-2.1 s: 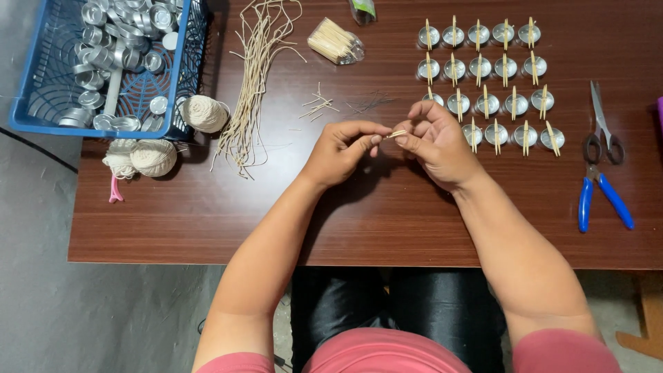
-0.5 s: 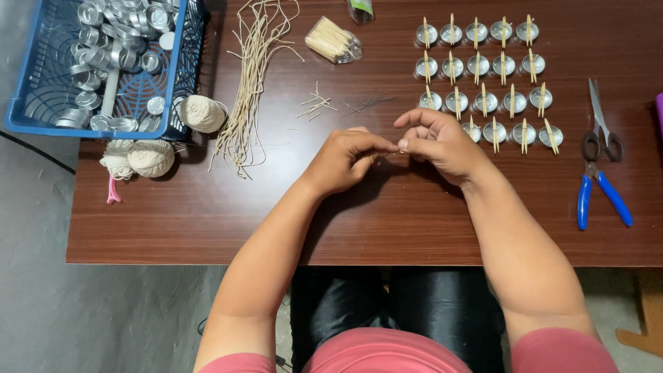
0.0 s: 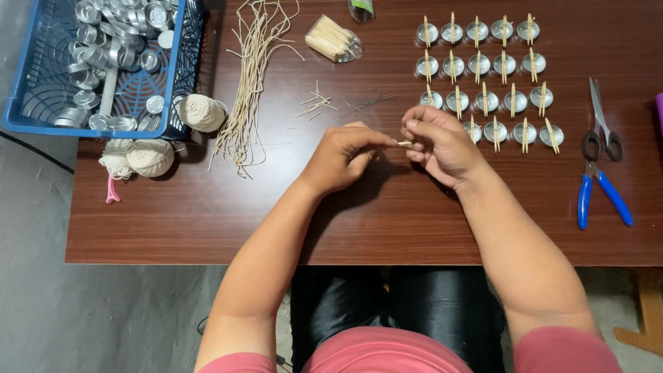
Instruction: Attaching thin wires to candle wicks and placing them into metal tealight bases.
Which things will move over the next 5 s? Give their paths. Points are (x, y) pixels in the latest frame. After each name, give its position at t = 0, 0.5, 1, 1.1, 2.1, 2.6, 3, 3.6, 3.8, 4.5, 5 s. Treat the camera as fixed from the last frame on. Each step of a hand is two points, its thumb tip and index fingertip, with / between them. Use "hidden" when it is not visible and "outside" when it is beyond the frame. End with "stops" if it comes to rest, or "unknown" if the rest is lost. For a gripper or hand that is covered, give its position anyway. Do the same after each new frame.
wooden stick wick holder: (402, 144) (395, 135) (391, 136) (385, 136) (387, 128) (388, 133) (385, 128) (392, 125) (394, 126) (397, 144) (390, 161)
left hand: (377, 147)/(393, 144) (377, 138)/(388, 137) (377, 138)/(387, 127) (376, 137)/(384, 121) (374, 129)/(383, 125) (376, 134)/(384, 127) (374, 132)/(379, 125) (375, 130)/(379, 130) (378, 132)/(383, 131) (385, 143)/(391, 143) (385, 159)/(390, 157)
right hand: (408, 125)/(402, 119) (394, 136)/(392, 131) (396, 138)/(396, 123) (395, 141)/(391, 127) (390, 134)/(390, 130) (389, 131)/(394, 124) (391, 127)/(390, 127) (390, 128)/(385, 120) (395, 134)/(386, 126) (393, 149)/(390, 140) (388, 167)/(396, 161)

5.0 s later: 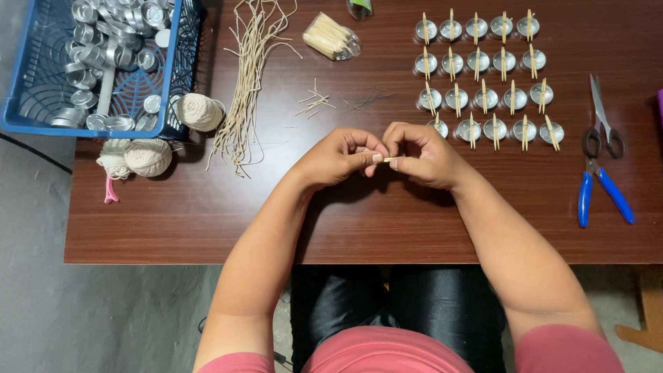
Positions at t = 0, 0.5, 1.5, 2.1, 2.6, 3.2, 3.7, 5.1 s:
wooden stick wick holder: (388, 160) (385, 163) (385, 138) (389, 132) (383, 140) (383, 138) (385, 132) (377, 113)
left hand: (383, 157)/(388, 155) (382, 160)/(386, 158) (373, 139)/(378, 135) (376, 136)/(382, 132) (377, 149)/(381, 151) (379, 141)/(384, 141) (381, 136)/(384, 141) (376, 123)/(381, 121)
right hand: (386, 165)/(394, 160) (387, 167)/(392, 165) (384, 139)/(385, 133) (389, 129)/(392, 135) (387, 134)/(389, 135) (386, 136)/(386, 135) (387, 133)/(387, 133) (374, 136)/(372, 141)

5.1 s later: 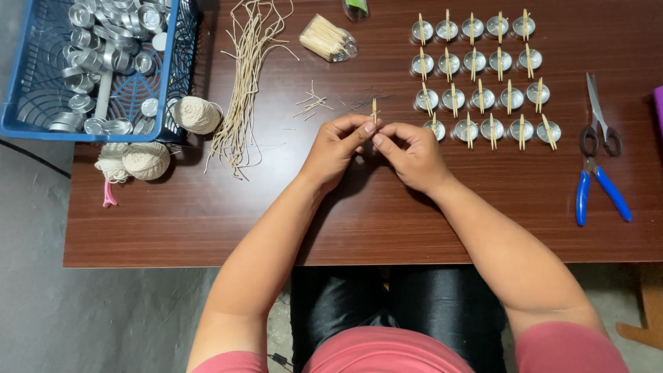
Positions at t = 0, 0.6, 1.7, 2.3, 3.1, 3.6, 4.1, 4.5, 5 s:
wooden stick wick holder: (374, 114) (374, 115) (371, 118) (368, 119) (545, 106) (454, 176) (446, 176) stops
left hand: (373, 124)/(378, 122) (379, 126)/(379, 121) (127, 75)/(142, 67) (115, 72)/(111, 57) (433, 183)/(443, 146) (431, 189)/(434, 149) (432, 188)/(432, 153) (432, 187)/(432, 156) (432, 187)/(433, 158)
right hand: (371, 137)/(369, 142) (371, 136)/(372, 143) (372, 138)/(371, 142) (370, 138)/(371, 145) (520, 133)/(508, 141) (452, 193)/(447, 195) (447, 192)/(442, 199) (447, 191)/(442, 201) (449, 189)/(447, 197)

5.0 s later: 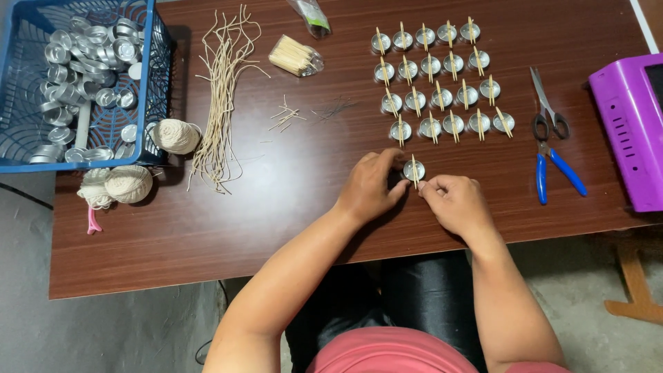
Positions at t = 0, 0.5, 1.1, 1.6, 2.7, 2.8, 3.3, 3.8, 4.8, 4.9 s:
short wick piece: hidden hidden hidden hidden hidden hidden hidden (280, 112) (382, 183) (404, 202)
left hand: (405, 185)/(403, 157) (403, 183)/(404, 160) (402, 179)/(399, 159) (398, 177)/(395, 160) (273, 113)/(270, 115) (270, 113)/(266, 117) (274, 111)/(272, 110) (276, 112)/(273, 106) (376, 185)/(377, 189) (397, 204)/(395, 208)
right hand: (422, 185)/(420, 193) (429, 185)/(430, 163) (425, 175)/(420, 161) (427, 173)/(422, 157) (473, 168)/(464, 164) (472, 169)/(464, 164) (470, 169)/(463, 161) (468, 168)/(461, 162) (417, 201)/(423, 185) (409, 207)/(406, 191)

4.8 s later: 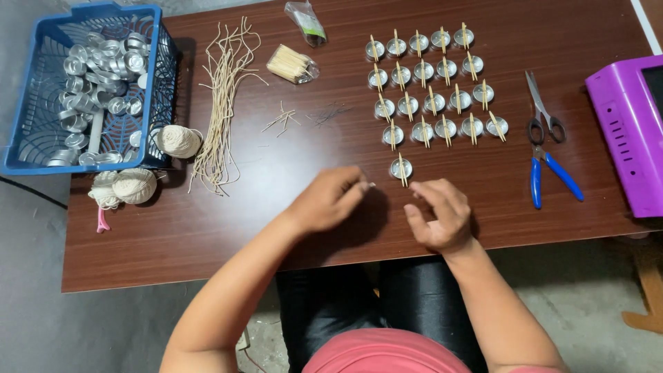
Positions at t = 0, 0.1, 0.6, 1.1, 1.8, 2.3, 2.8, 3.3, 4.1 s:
short wick piece: (371, 184) (391, 203) (388, 209) (393, 197) stops
whitish tealight cup: hidden hidden hidden hidden hidden hidden (124, 55) (244, 126) hidden
left hand: (364, 187)/(367, 190) (384, 205)/(383, 209) (382, 206)/(379, 212) (122, 78)/(127, 82) (123, 130)/(144, 124) (126, 135)/(141, 130) (93, 49)/(120, 34) (249, 119)/(253, 106) (99, 132)/(104, 107)
right hand: (406, 202)/(411, 186) (396, 208)/(393, 192) (391, 208)/(391, 209) (402, 198)/(404, 196) stops

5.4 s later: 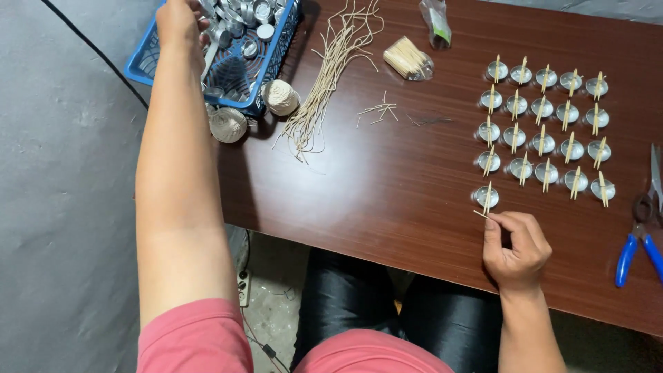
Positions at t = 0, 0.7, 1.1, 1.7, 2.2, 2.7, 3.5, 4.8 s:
short wick piece: (482, 214) (482, 216) (483, 216) (471, 171) (393, 91) (393, 90) (366, 85) (364, 85)
left hand: outside/(197, 5) (399, 200)/(410, 172) (393, 171)/(400, 147) (469, 179)/(472, 168) (389, 99)/(392, 94) (394, 99)/(396, 96) (383, 89)/(383, 84) (383, 88)/(382, 82)
right hand: (492, 217)/(492, 218) (491, 217)/(490, 217) (493, 218)/(490, 219) (484, 171)/(484, 172) (443, 76)/(439, 71) (437, 74)/(436, 74) (445, 66)/(440, 66) (416, 62)/(418, 62)

